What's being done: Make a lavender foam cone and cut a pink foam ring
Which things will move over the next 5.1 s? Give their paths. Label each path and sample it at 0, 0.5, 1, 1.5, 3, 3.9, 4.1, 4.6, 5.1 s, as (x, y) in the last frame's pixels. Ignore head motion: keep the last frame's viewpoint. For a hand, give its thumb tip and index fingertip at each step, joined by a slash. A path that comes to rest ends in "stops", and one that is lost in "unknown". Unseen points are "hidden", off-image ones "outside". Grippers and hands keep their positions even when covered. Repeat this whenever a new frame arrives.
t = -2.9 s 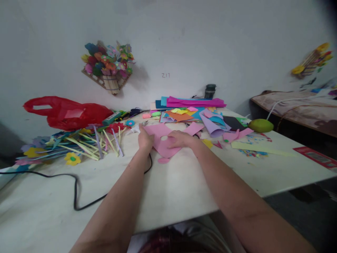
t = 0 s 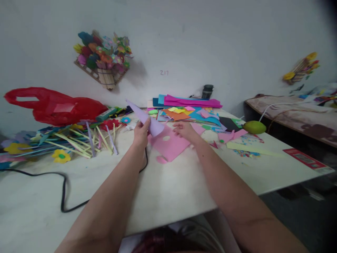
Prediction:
pink foam sheet with a hole: (171, 144) (168, 141) (169, 134) hidden (178, 118) (161, 139) (157, 139) (166, 147) (170, 139)
lavender foam cone: (147, 120) (151, 126) (148, 124) (148, 124) (141, 122) (136, 124) (134, 125) (143, 126) (147, 125)
left hand: (150, 118)/(148, 120) (145, 120)/(149, 121) (140, 119)/(145, 118) (139, 119)/(145, 120) (130, 116)/(137, 116) (123, 119)/(128, 118) (123, 119)/(127, 118) (133, 119)/(138, 120) (139, 118)/(142, 118)
right hand: (176, 130)/(172, 126) (183, 142)/(172, 139) (172, 131)/(184, 134) unknown

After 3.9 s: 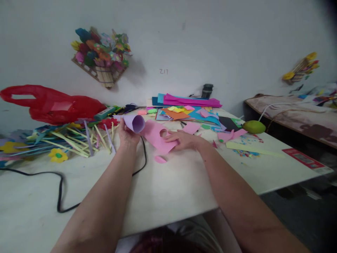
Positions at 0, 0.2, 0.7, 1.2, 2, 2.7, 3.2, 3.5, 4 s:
pink foam sheet with a hole: (160, 138) (156, 138) (165, 146) (170, 139) (173, 134) (173, 134) (167, 140) (168, 148) (167, 149)
lavender foam cone: (134, 123) (133, 124) (142, 124) (146, 124) (148, 128) (149, 128) (147, 123) (149, 123) (156, 123)
small pink foam cutout: (161, 159) (161, 159) (161, 159) (161, 159) (164, 146) hidden hidden hidden hidden
left hand: (121, 118)/(126, 117) (121, 118)/(126, 117) (132, 118)/(136, 118) (138, 117)/(141, 117) (142, 121)/(144, 122) (143, 122)/(144, 122) (142, 119)/(141, 119) (149, 119)/(145, 119) (161, 126)/(157, 120)
right hand: (173, 151)/(163, 144) (170, 150)/(162, 141) (172, 141)/(175, 134) (179, 132)/(182, 134) (164, 149)/(168, 148) (200, 121)/(202, 117) (167, 145)/(164, 138) (168, 140)/(164, 138) (167, 133)/(164, 125)

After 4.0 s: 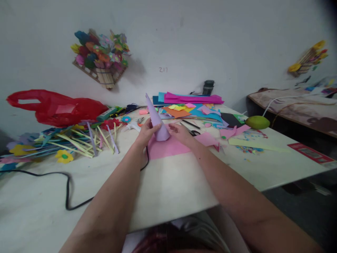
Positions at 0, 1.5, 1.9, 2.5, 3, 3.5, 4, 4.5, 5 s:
white hot glue gun: (135, 126) (135, 126) (135, 126) (134, 124) (133, 124) (132, 124) (131, 123) (131, 123) (132, 114)
right hand: (169, 131)/(166, 124) (169, 138)/(162, 127) (174, 137)/(166, 124) (174, 135)/(167, 125) (172, 135)/(166, 128) stops

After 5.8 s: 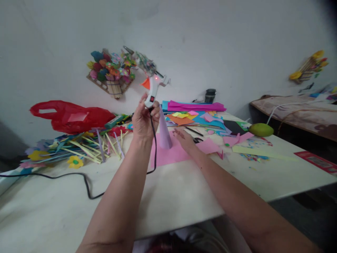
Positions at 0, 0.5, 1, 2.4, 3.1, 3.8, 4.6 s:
lavender foam cone: (164, 132) (164, 132) (164, 125) (157, 131) (152, 132) (155, 131) (163, 130)
white hot glue gun: (153, 83) (197, 108) (201, 114) (189, 130) (181, 134) stops
left hand: (146, 95)/(149, 92) (188, 122)/(189, 120) (170, 127)/(168, 129) (160, 129)/(157, 129) (148, 127)/(150, 128) (158, 128)/(155, 128) (169, 133)/(163, 129)
right hand: (175, 132)/(172, 129) (195, 113)/(182, 116) (194, 123)/(192, 122) (183, 131)/(184, 132) (173, 140)/(179, 139) (176, 138)/(181, 140) (177, 138)/(181, 140)

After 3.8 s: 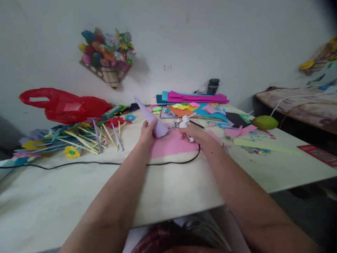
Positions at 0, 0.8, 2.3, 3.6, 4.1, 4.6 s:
lavender foam cone: (153, 122) (162, 121) stops
white hot glue gun: (183, 125) (183, 124) (191, 109) (138, 116) (145, 118) (147, 119)
black pen: (196, 124) (196, 124) (196, 124) (196, 124) (192, 113) (182, 100)
left hand: (157, 119)/(153, 119) (168, 125)/(162, 120) (192, 127)/(190, 123) (143, 124)/(141, 127) (145, 124)/(142, 126) (148, 123)/(147, 117)
right hand: (176, 130)/(180, 132) (176, 130)/(180, 132) (191, 107)/(184, 111) (197, 127)/(198, 125) (193, 120)/(193, 122) (185, 102)/(184, 108)

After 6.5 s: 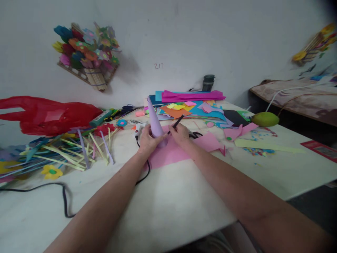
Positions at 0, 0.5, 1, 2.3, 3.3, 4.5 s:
right hand: (169, 126)/(169, 128) (168, 126)/(168, 128) (167, 127)/(168, 128) (166, 128)/(167, 129) (167, 133)/(169, 136) (168, 133)/(170, 136)

